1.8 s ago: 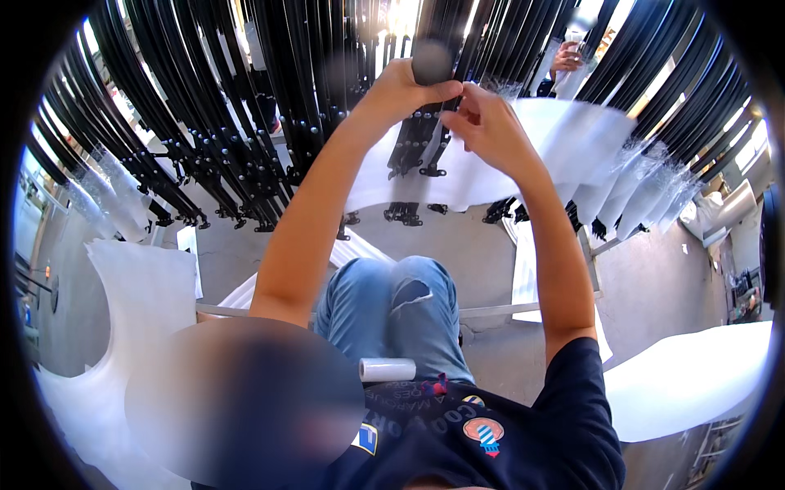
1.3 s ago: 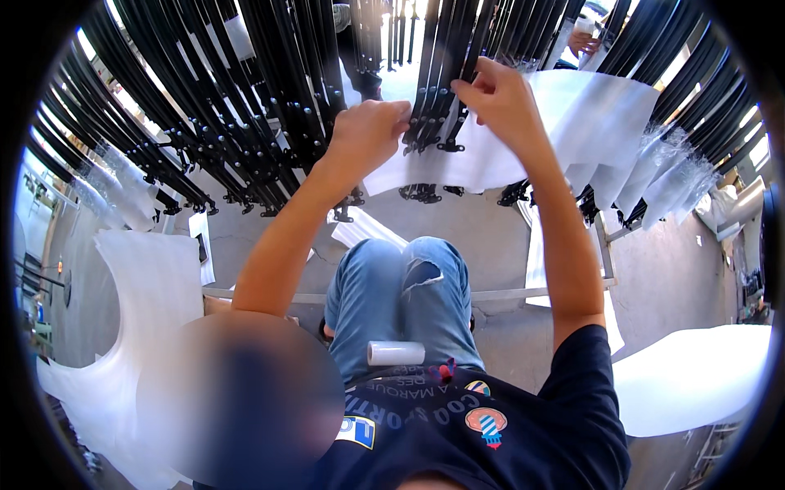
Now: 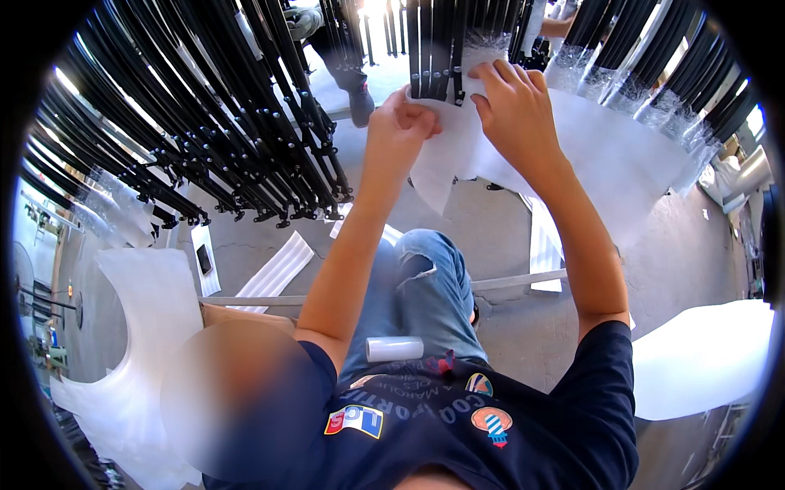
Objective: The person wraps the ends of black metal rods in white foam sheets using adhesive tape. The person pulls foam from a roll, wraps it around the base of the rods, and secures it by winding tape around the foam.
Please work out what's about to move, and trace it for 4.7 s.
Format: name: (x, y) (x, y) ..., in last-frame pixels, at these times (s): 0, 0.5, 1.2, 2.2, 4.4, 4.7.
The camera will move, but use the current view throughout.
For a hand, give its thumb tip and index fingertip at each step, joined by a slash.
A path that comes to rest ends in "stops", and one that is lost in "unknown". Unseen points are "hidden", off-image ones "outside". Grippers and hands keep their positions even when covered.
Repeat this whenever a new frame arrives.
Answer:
white foam sheet: (540, 153) (532, 138) (512, 123) (451, 136) (408, 136) (392, 159)
bundle of black metal rods: (437, 61) (416, 57) (421, 66) (396, 65) (412, 58) (418, 52)
left hand: (435, 115)/(420, 92) (434, 97)/(423, 88) (440, 95)/(429, 89) (423, 114)/(404, 91) (351, 108)/(327, 95) (421, 113)/(405, 96)
right hand: (482, 92)/(480, 79) (451, 92)/(457, 66) (438, 125)/(446, 109) (471, 124)/(479, 106) (422, 119)/(412, 84) (425, 113)/(410, 87)

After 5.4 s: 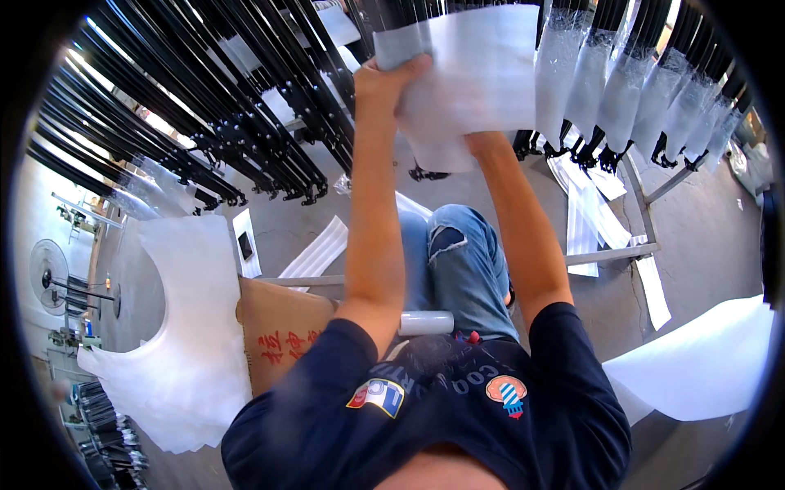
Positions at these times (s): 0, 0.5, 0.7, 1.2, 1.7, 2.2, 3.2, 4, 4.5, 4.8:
white foam sheet: (456, 86) (420, 80) (395, 90) (407, 96) (428, 133) (430, 149) (422, 116) (416, 114) (439, 109) (459, 105)
roll of clear tape: (426, 323) (426, 323) (426, 323) (426, 323) (426, 323) (417, 323) (427, 72) (434, 66) (439, 70) (452, 63)
bundle of black metal rods: (407, 22) (378, 22) (379, 16) (389, 13) (420, 164) (420, 165) (407, 5) (399, 0) (429, 0) outside
left hand: (429, 61)/(408, 51) (408, 65)/(394, 57) (393, 60)/(391, 59) (371, 57)/(349, 39) (386, 55)/(392, 41) (385, 54)/(389, 50) (406, 63)/(398, 50) (400, 47)/(419, 46) (388, 42)/(397, 48) (403, 23)/(404, 25)
right hand: (458, 81)/(454, 66) (406, 97)/(430, 64) (395, 83)/(413, 53) (409, 62)/(392, 63) (426, 56)/(414, 50) (428, 334)/(418, 314) (439, 48)/(418, 35) (436, 54)/(436, 32) (434, 62)/(450, 32) (438, 44)/(469, 24)

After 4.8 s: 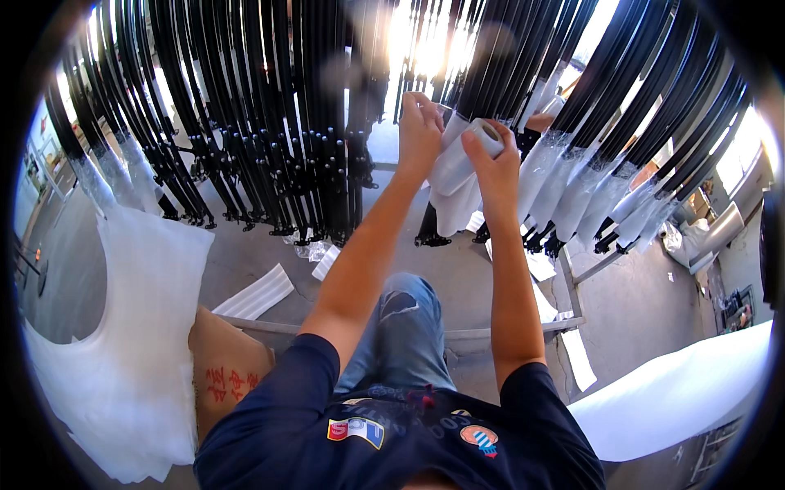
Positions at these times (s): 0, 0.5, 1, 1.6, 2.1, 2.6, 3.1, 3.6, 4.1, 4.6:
white foam sheet: (451, 190) (457, 190) (452, 182) (417, 188) (417, 182) (430, 177) (417, 192) (423, 207) (428, 186) (446, 187)
roll of clear tape: (466, 157) (481, 150) (508, 154) (454, 117) (401, 87) (408, 104) (442, 116) (471, 144) (503, 145) hidden
bundle of black metal rods: (478, 92) (490, 88) (479, 93) (437, 85) (444, 76) (460, 71) (453, 64) (456, 79) (467, 74) (458, 64)
left hand: (430, 106)/(429, 108) (477, 110)/(483, 107) (460, 110)/(447, 132) (418, 91)/(438, 112) (419, 112)/(383, 103) (430, 96)/(414, 94) (452, 126)/(430, 94) (450, 107)/(436, 100) (447, 92)/(453, 99) (453, 79)/(452, 91)
right hand: (462, 139)/(484, 126) (481, 128)/(488, 127) (510, 130)/(505, 124) (431, 66)/(420, 65) (420, 78)/(400, 80) (449, 92)/(439, 90) (440, 108)/(433, 98) (475, 118)/(465, 112) (493, 113)/(490, 114) (448, 88)/(442, 75)

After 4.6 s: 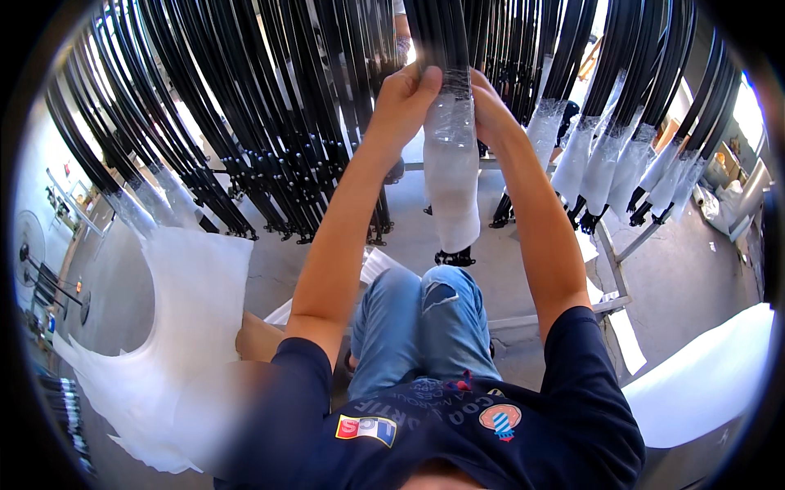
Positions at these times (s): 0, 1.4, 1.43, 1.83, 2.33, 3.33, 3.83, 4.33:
white foam sheet: (451, 171) (432, 167) (432, 167) (427, 169) (426, 205) (429, 156) (428, 165) (428, 165)
roll of clear tape: hidden (389, 108) (388, 106) (384, 129) (433, 135) (442, 259) (428, 340) (411, 365)
bundle of black metal rods: (442, 55) (450, 64) (450, 64) (445, 69) (441, 65) (437, 81) (435, 91) (435, 91)
left hand: (437, 70)/(442, 82) (408, 99)/(405, 80) (406, 98)/(404, 80) (401, 124)/(405, 103) (446, 151)/(430, 119) (455, 257)/(453, 232) (417, 338)/(415, 323) (395, 305)/(400, 299)
right hand: (439, 79)/(433, 68) (436, 98)/(433, 91) (436, 98)/(433, 91) (422, 102)/(417, 95) (412, 95)/(408, 100) (418, 143)/(414, 130) (436, 351)/(424, 321) (441, 344)/(428, 330)

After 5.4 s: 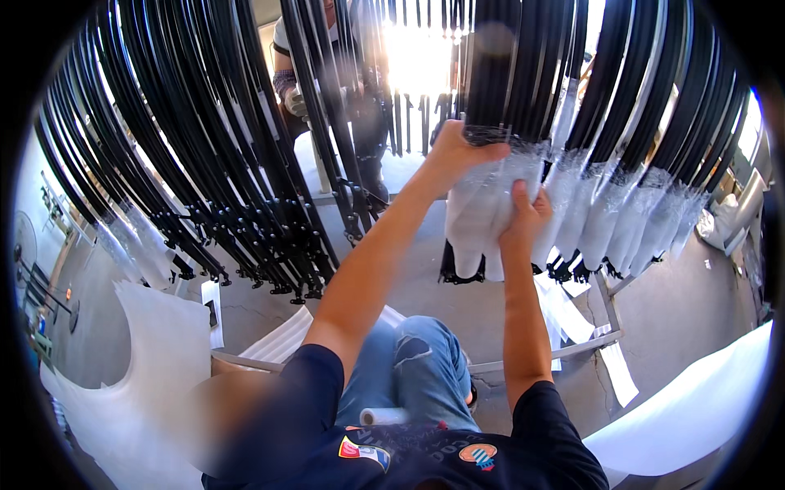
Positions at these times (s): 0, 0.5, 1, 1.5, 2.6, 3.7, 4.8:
white foam sheet: (473, 214) (500, 214) (459, 208) stops
bundle of black metal rods: (489, 110) (526, 127) (473, 110) stops
foam-wrapped rod bundle: (515, 190) (530, 197) (500, 204) stops
foam-wrapped rod bundle: hidden hidden hidden hidden (630, 228) (630, 228) (649, 228)
left hand: (510, 152)/(504, 143) (539, 161)/(531, 157) (352, 362)/(313, 261) (234, 447)/(170, 404) (388, 325)/(392, 320) (678, 201)/(670, 190) (663, 194)/(650, 184)
right hand: (521, 180)/(518, 175) (486, 243)/(471, 237) outside outside (459, 308)/(457, 300) (686, 203)/(681, 201) (663, 200)/(656, 192)

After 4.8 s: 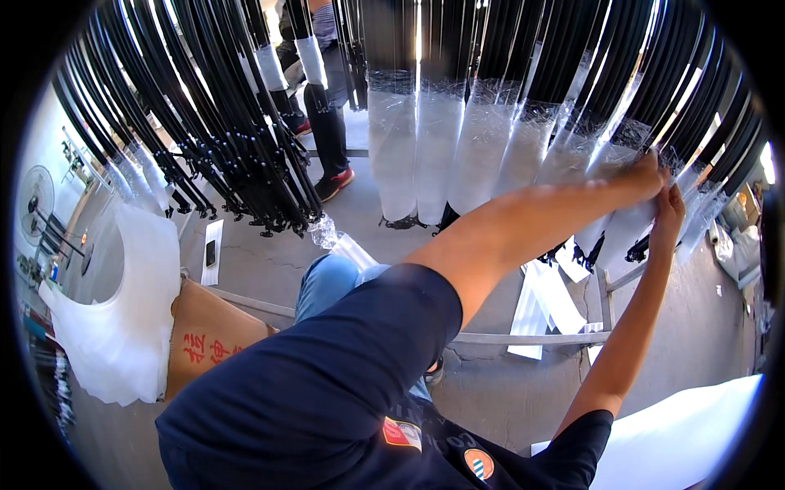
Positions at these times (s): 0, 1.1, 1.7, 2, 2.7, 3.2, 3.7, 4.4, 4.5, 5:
bunch of bare black rods: (272, 135) (266, 93) (244, 51) (249, 40) (282, 114) (280, 145) (292, 149) (275, 126) (284, 110) (311, 93)
left hand: (666, 174)/(653, 163) (248, 147)/(232, 127) (254, 108)/(239, 81) (265, 98)/(260, 74) (303, 161)/(289, 139) (280, 185)/(270, 165) (306, 148)/(294, 130) (292, 145)/(282, 134) (290, 138)/(285, 137) (318, 127)/(325, 110)
right hand: (665, 181)/(659, 172) (261, 94)/(286, 69) (241, 65)/(275, 36) (264, 24)/(288, 6) (283, 113)/(296, 95) (306, 139)/(314, 137) (291, 156)/(296, 161) (290, 115)/(304, 101) (287, 122)/(300, 117) (332, 119)/(335, 109)

